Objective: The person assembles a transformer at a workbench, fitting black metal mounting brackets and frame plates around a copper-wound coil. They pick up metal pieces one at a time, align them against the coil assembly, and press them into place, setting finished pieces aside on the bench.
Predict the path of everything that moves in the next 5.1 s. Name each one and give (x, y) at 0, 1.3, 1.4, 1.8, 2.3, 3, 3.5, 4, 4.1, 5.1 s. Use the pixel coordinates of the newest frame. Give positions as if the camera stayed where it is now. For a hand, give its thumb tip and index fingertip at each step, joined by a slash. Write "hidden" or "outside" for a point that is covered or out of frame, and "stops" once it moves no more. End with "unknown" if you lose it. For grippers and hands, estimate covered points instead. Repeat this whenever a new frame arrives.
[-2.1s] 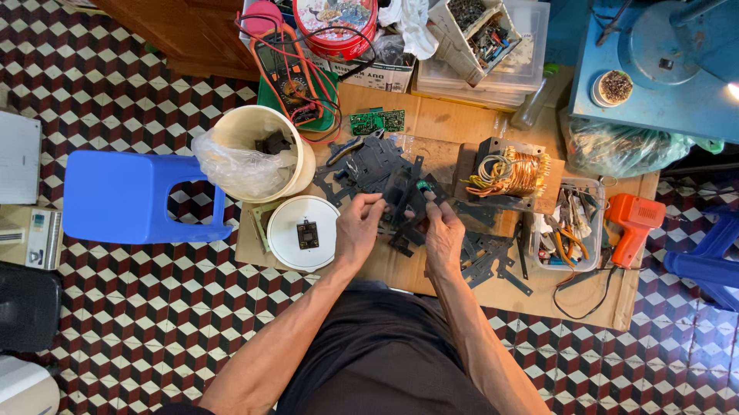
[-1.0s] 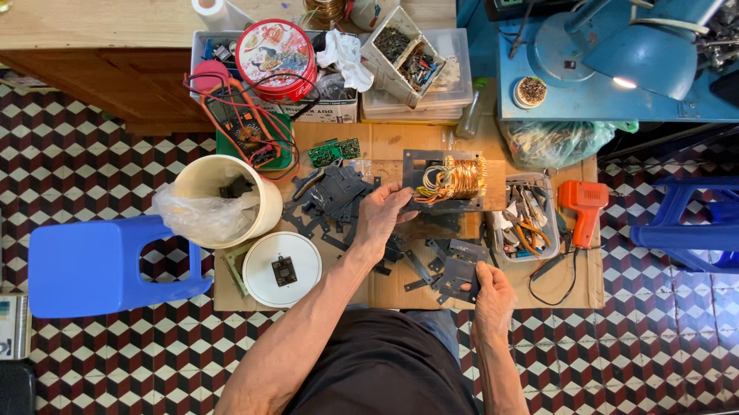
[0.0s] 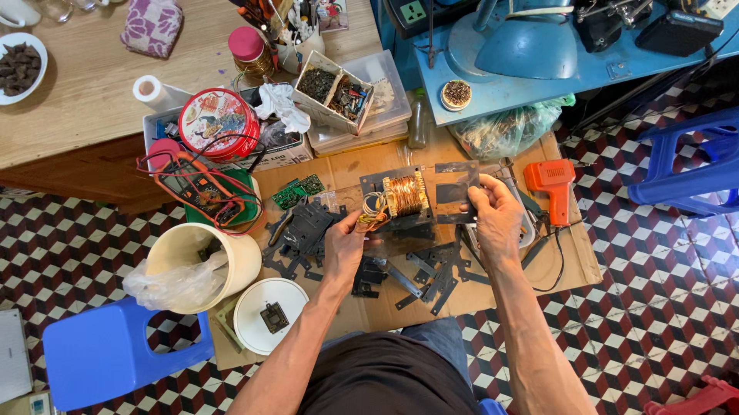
dark E-shaped metal plate: (457, 193) (433, 187) (431, 187) (429, 193) (421, 199) hidden hidden hidden hidden hidden
left hand: (369, 217)/(374, 207) (385, 223)/(382, 205) (388, 223)/(384, 206) (386, 228)/(382, 224) (375, 235)/(367, 241) (388, 231)/(393, 236) (324, 232)/(294, 206) (296, 236)/(291, 227) (292, 235)/(289, 232) (306, 249)/(312, 246)
right hand: (472, 190)/(472, 178) (448, 182)/(446, 172) (448, 182)/(445, 173) (445, 187)/(442, 177) (433, 195)/(432, 185) (431, 204)/(430, 183) (421, 277)/(424, 265) (392, 271)/(395, 259) (392, 270)/(394, 259) (347, 253)/(349, 244)

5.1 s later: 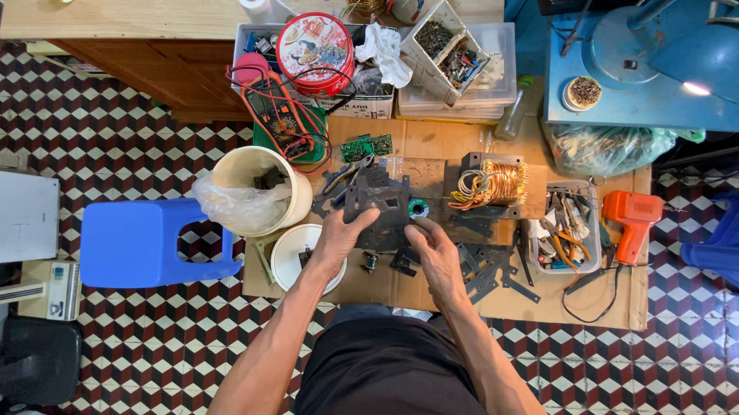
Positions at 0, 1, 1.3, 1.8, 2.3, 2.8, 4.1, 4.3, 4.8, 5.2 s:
dark E-shaped metal plate: (372, 213) (392, 212) (409, 186) (455, 175) (465, 176) (469, 178) hidden hidden hidden hidden
dark E-shaped metal plate: (388, 224) (498, 243) (526, 240) (566, 223) (558, 200) (533, 186) hidden hidden hidden hidden
left hand: (373, 214)/(375, 212) (391, 214)/(392, 217) (415, 192)/(422, 190) (443, 179)/(439, 170) (445, 191)/(448, 172) (446, 201)/(446, 200) (447, 202)/(447, 198) (456, 201)/(451, 197) (392, 254)/(382, 242) (394, 233)/(374, 191)
right hand: (412, 230)/(412, 221) (515, 248)/(518, 245) (559, 239)/(551, 243) (585, 223)/(571, 226) (575, 209)/(570, 196) (556, 190)/(548, 188) (515, 198)/(512, 187) (521, 195)/(524, 177) (493, 269)/(508, 248) (487, 261)/(502, 234)

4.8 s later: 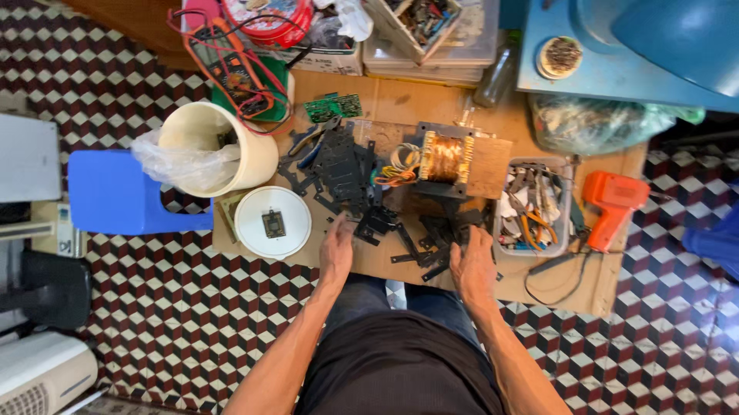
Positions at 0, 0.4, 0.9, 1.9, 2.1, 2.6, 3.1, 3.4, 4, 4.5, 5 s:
dark E-shaped metal plate: hidden hidden (341, 173) (383, 145) (401, 144) (406, 146) (407, 146) (412, 145) (422, 141) (436, 143) hidden
dark E-shaped metal plate: hidden (457, 222) (474, 232) (521, 173) (520, 169) (503, 167) (488, 158) (487, 155) (492, 151) (486, 152) hidden
left hand: (351, 222)/(345, 209) (358, 200)/(339, 155) (350, 179)/(339, 148) (362, 160)/(366, 153) (383, 165)/(385, 156) (390, 169)/(387, 150) (389, 170)/(383, 146) (394, 170)/(389, 145) (398, 165)/(397, 137) (409, 166)/(412, 149) (415, 174)/(416, 167)
right hand: (453, 244)/(471, 224) (452, 235)/(470, 208) (493, 231)/(485, 233) (534, 188)/(532, 183) (534, 187)/(532, 179) (515, 180)/(512, 173) (503, 167)/(500, 156) (501, 166)/(499, 156) (507, 163)/(504, 151) (502, 161)/(500, 143) (467, 172)/(471, 138)

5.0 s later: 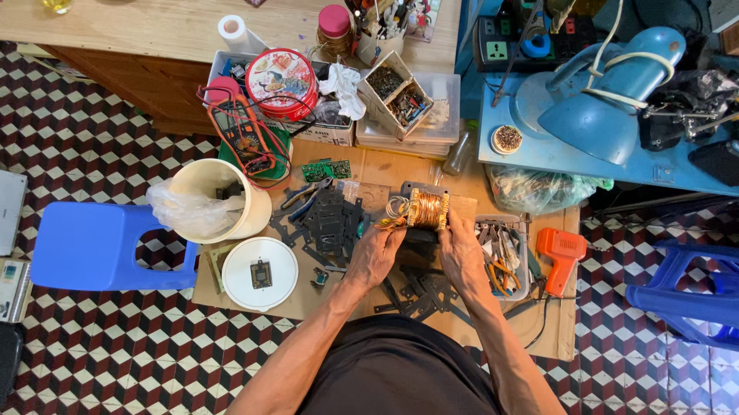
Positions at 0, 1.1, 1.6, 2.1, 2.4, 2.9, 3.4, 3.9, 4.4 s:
dark E-shaped metal plate: hidden hidden (324, 227) (361, 269) (373, 284) (365, 263) (359, 270) (330, 280) (354, 289)
dark E-shaped metal plate: hidden hidden hidden (373, 273) (407, 288) (450, 278) (494, 265) (484, 245) (483, 249)
left hand: (401, 230)/(401, 225) (345, 238)/(314, 214) (313, 232)/(313, 224) (359, 265)/(362, 267) (363, 276)/(371, 273) (357, 254)/(357, 244) (355, 260)/(362, 251) (333, 260)/(345, 257) (347, 267)/(375, 258)
right hand: (444, 229)/(445, 202) (417, 307)/(423, 298) (395, 293)/(397, 287) (377, 276)/(382, 276) (411, 292)/(415, 296) (461, 289)/(458, 296) (499, 281)/(497, 274) (497, 255)/(487, 252) (495, 256)/(488, 253)

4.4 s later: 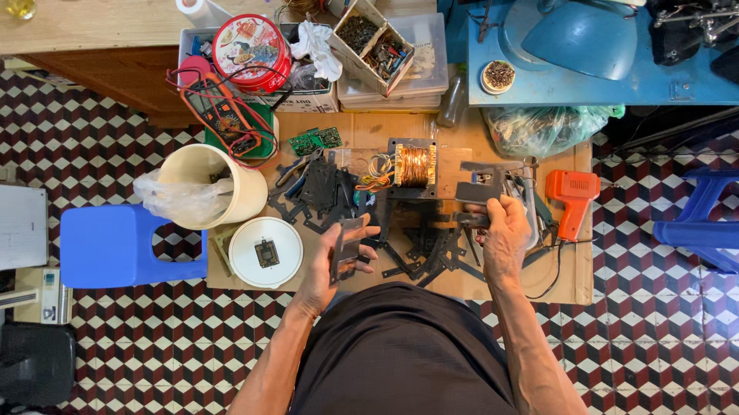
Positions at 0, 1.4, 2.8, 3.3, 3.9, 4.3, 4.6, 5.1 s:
dark E-shaped metal plate: (345, 249) (378, 212) (380, 159) (381, 163) (380, 164) (379, 163) (383, 163) (397, 164)
dark E-shaped metal plate: (480, 194) (485, 196) (480, 191) (480, 189) (477, 188) (476, 188) (476, 189) (465, 170)
left hand: (332, 228)/(365, 217) (368, 229)/(368, 203) (371, 157)/(373, 143) (370, 160)/(373, 148) (371, 161)/(373, 153) (372, 157)/(373, 147) (376, 160)/(377, 149) (379, 166)/(379, 161)
right hand: (494, 199)/(487, 198) (500, 204)/(492, 199) (499, 198)/(490, 194) (496, 197)/(488, 193) (494, 195)/(486, 192) (495, 196)/(487, 194) (495, 196)/(487, 193) (486, 177)/(476, 173)

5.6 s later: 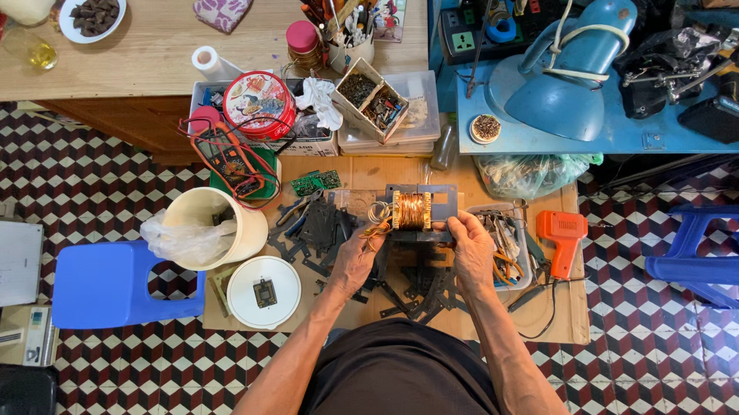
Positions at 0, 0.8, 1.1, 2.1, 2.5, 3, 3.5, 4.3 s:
dark E-shaped metal plate: hidden hidden hidden (368, 288) (341, 264) (363, 217) (382, 209) (385, 207)
dark E-shaped metal plate: hidden hidden hidden (434, 278) (438, 277) (461, 281) (478, 252) (460, 211)
left hand: (380, 238)/(379, 225) (388, 244)/(387, 234) (338, 251)/(337, 234) (362, 296)/(355, 295) (329, 268)/(332, 266) (347, 226)/(353, 224) (364, 217)/(369, 215) (368, 215)/(373, 216)
right hand: (453, 217)/(444, 212) (430, 230)/(434, 205) (476, 254)/(472, 241) (415, 291)/(446, 273) (437, 280)/(443, 274) (472, 272)/(474, 280) (496, 248)/(485, 254) (476, 216)/(471, 207)

